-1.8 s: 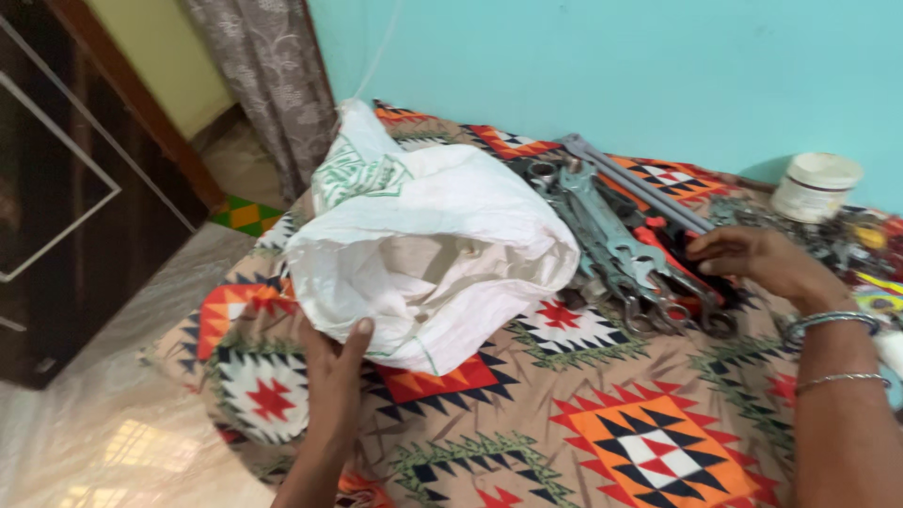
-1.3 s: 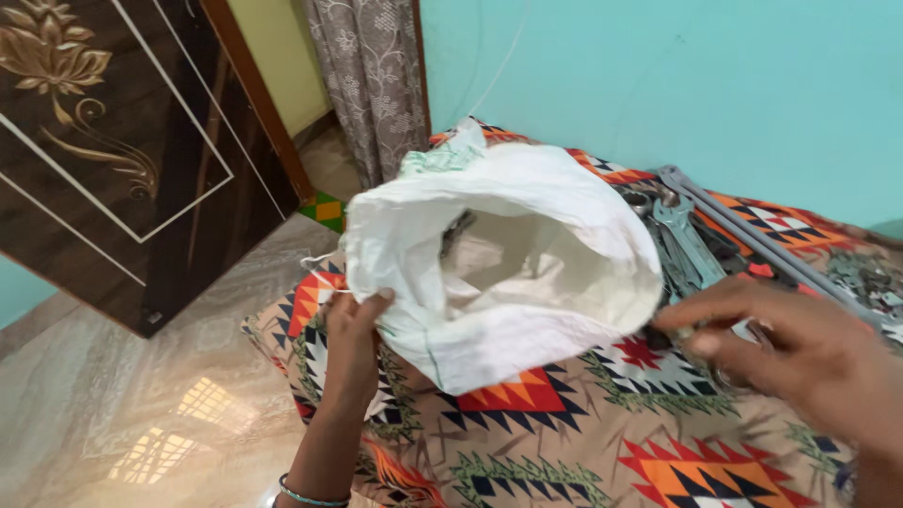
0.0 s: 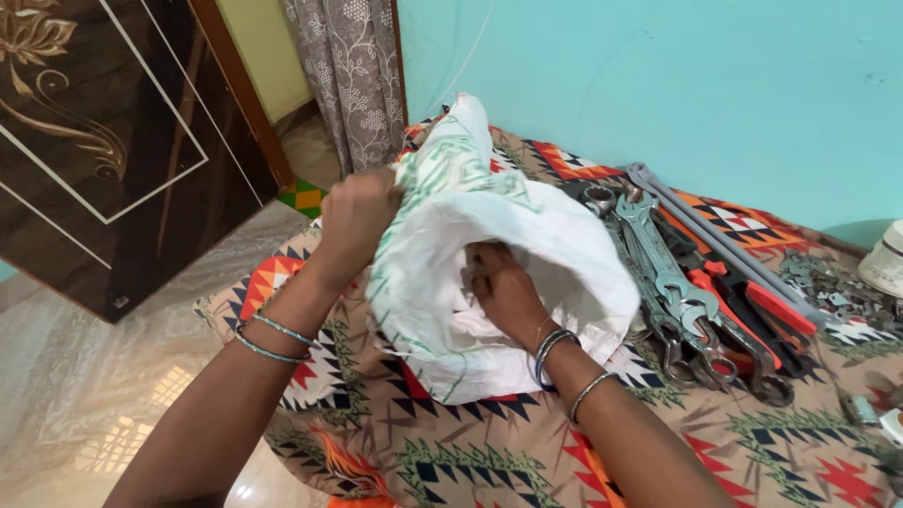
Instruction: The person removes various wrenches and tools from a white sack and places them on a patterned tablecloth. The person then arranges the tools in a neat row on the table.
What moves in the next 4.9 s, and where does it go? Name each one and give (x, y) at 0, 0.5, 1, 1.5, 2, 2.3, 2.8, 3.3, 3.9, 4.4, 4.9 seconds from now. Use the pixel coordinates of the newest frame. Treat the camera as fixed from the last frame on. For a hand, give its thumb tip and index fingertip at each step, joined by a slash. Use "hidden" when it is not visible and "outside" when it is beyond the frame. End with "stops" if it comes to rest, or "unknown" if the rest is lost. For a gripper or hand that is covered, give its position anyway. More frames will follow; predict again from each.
white woven sack with green print: (487, 261) (478, 259) (465, 262) (462, 260) (463, 265) (460, 264) (466, 269) (475, 270) (469, 267) (462, 264) (469, 267)
long steel combination wrench: hidden hidden hidden hidden (493, 270) (505, 258) (675, 223) (650, 245) (649, 248) (649, 248) hidden
dark steel open-end wrench: hidden hidden hidden hidden hidden hidden (465, 270) (476, 270) (487, 260) (535, 230) (659, 248)
left hand: (398, 189)/(386, 194) (362, 169)/(356, 160) (500, 291)/(520, 272) (485, 258)/(518, 231) (480, 277)/(505, 227) (472, 275)/(483, 214) (459, 263)/(471, 248) (464, 282)/(490, 264) (478, 270)/(478, 256) (467, 245)/(469, 258) (479, 276)/(479, 251)
right hand: (476, 277)/(472, 251) (475, 272)/(480, 245) (474, 301)/(471, 283) (492, 278)/(498, 251) (496, 261)/(490, 255) (527, 257)/(514, 247) (710, 220)/(692, 215) (654, 239)/(661, 229) (493, 289)/(490, 250) (530, 238)/(535, 233) (673, 262)/(681, 251)

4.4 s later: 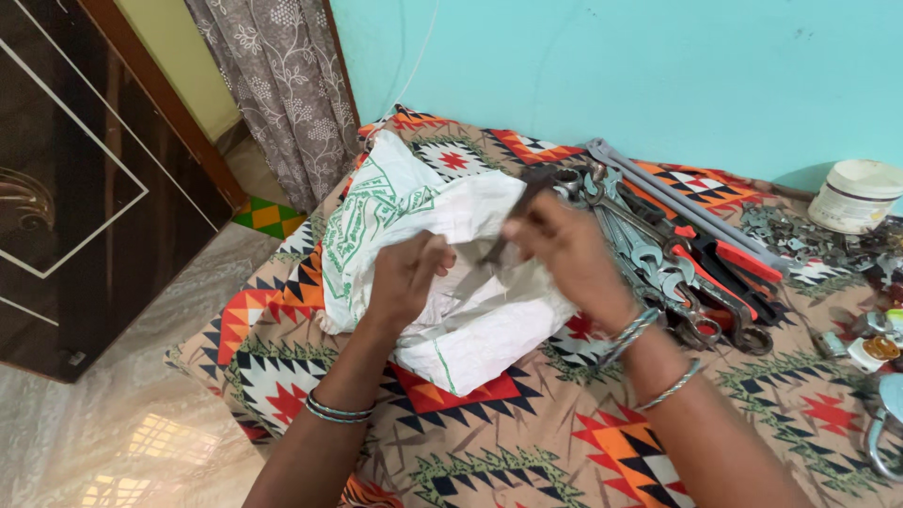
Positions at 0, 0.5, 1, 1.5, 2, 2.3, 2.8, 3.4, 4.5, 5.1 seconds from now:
white woven sack with green print: (444, 265) (450, 266) (454, 267) (458, 267) (456, 271) (455, 270) (456, 272) (458, 275) (433, 269) (350, 367)
dark steel open-end wrench: (515, 222) (630, 218) (617, 223) stops
small thin steel wrench: hidden hidden hidden hidden (471, 272) (481, 270) (515, 244) (613, 218) hidden hidden
left hand: (447, 246)/(450, 257) (461, 273)/(457, 248) (448, 251)/(450, 239) (451, 283)/(449, 273) (481, 288)/(475, 280) (488, 286)/(477, 280) (480, 276)/(473, 275) (422, 267)/(428, 251) (327, 381)/(357, 331) outside
right hand: (510, 229)/(514, 223) (646, 229)/(651, 218) (621, 226)/(629, 219) (532, 277)/(523, 266) (512, 285)/(497, 252) (494, 276)/(479, 259) (537, 214)/(533, 213) (616, 225)/(623, 217) (610, 192)/(602, 175) (479, 405)/(438, 284)

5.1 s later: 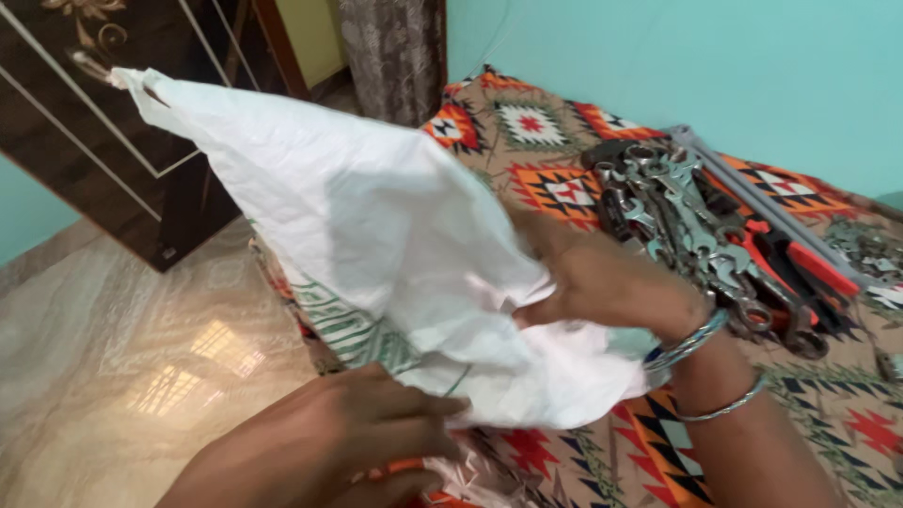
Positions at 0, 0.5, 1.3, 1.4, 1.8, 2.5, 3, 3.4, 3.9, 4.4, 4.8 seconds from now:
white woven sack with green print: (409, 261) (417, 417) (446, 460) (441, 461) (484, 479) hidden hidden hidden hidden hidden hidden
left hand: (410, 488)/(438, 447) (374, 453)/(399, 389) (463, 454)/(468, 416) (471, 452)/(473, 418) (482, 425)/(473, 410) (524, 263)/(526, 261) (486, 206)/(490, 197) (377, 92)/(318, 48) (613, 270)/(616, 202) (604, 279)/(610, 209) (596, 273)/(609, 208)
right hand: (512, 328)/(497, 217) outside/(510, 496) (728, 408)/(677, 294) (803, 391)/(765, 267) (802, 342)/(790, 226) (741, 322)/(750, 227) (723, 286)/(720, 214) (822, 210)/(835, 173) (793, 248)/(812, 233) (692, 226)/(708, 215) (705, 241)/(720, 245)

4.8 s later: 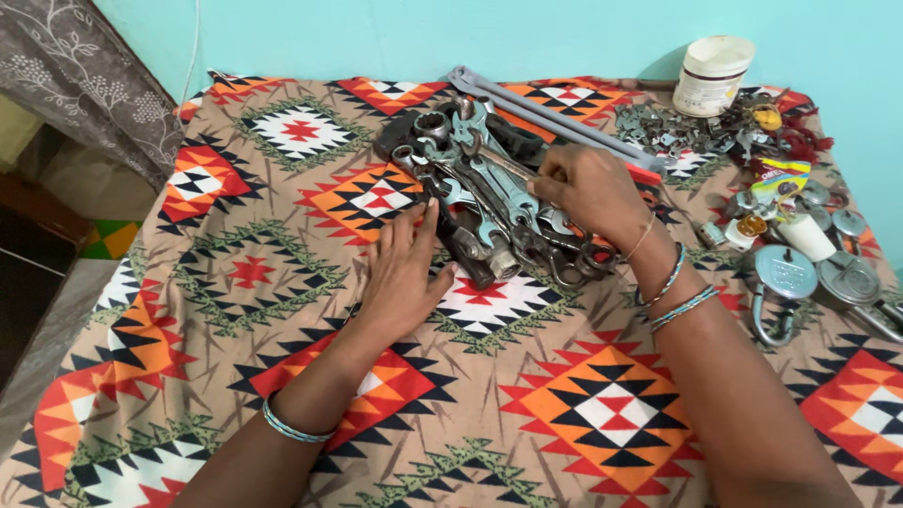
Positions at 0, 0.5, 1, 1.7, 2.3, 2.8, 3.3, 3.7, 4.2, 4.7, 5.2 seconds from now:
dark steel open-end wrench: (508, 165) (426, 190) (359, 207) (361, 238) (361, 238) (361, 238) (361, 238) (361, 238) (367, 239) (377, 238) (386, 244)
left hand: (452, 270)/(431, 199) (432, 227)/(446, 216) (378, 204)/(385, 218) (306, 205)/(312, 191) (294, 193)/(291, 191) (141, 255)/(133, 270) (124, 262)/(119, 258) (200, 227)/(199, 221) (375, 251)/(357, 242) (390, 210)/(368, 194) (399, 233)/(385, 218)
right hand: (534, 190)/(548, 185) (460, 213)/(458, 221) (416, 319)/(399, 267) (417, 320)/(403, 302) (415, 322)/(405, 305) (414, 317)/(405, 300) (415, 320)/(404, 302) (411, 322)/(403, 306) (411, 332)/(402, 317) stops

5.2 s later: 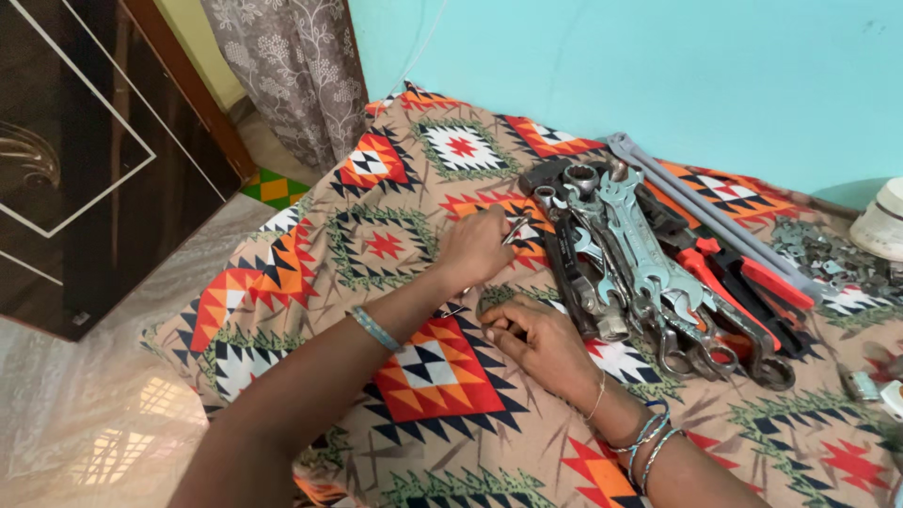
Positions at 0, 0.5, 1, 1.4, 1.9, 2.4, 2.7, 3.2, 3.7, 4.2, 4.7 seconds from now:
dark steel open-end wrench: (494, 251) (437, 158) (426, 119) stops
small pale blue open-end wrench: (635, 229) (635, 229) (635, 229) (635, 229) (635, 229) (654, 217) (602, 133) (427, 123) (443, 125) (465, 127) (465, 127)
left hand: (506, 247)/(498, 230) (442, 161)/(441, 157) (419, 120)/(422, 108) (545, 224)/(556, 205) (623, 233)/(635, 234) (645, 223)/(648, 226) (582, 156)/(581, 140) (421, 134)/(420, 131) (481, 130)/(481, 119) (651, 238)/(657, 237) (661, 240)/(655, 240)

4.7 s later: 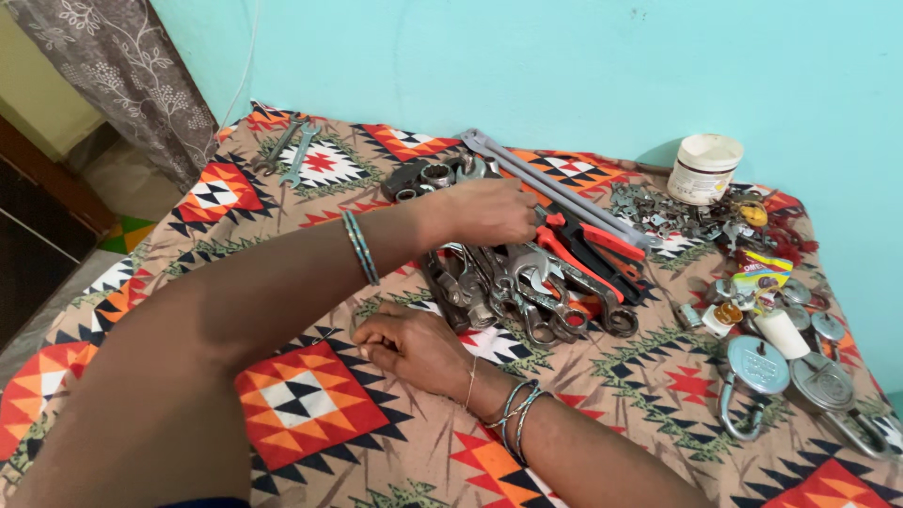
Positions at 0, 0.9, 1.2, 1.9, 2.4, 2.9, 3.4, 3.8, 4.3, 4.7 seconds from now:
small thin steel wrench: hidden hidden hidden hidden (468, 229) (471, 231) (389, 181) (269, 140) (271, 142) (275, 145)
large silver open-end wrench: (504, 226) (300, 156) (295, 161) (282, 160) stops
left hand: (512, 230)/(508, 231) (318, 133)/(312, 131) (310, 147)/(308, 147) (335, 138)/(332, 125) (462, 252)/(475, 240) (462, 253)/(467, 251) (380, 199)/(384, 187) (267, 151)/(267, 148) (313, 146)/(319, 137) (442, 239)/(457, 228)

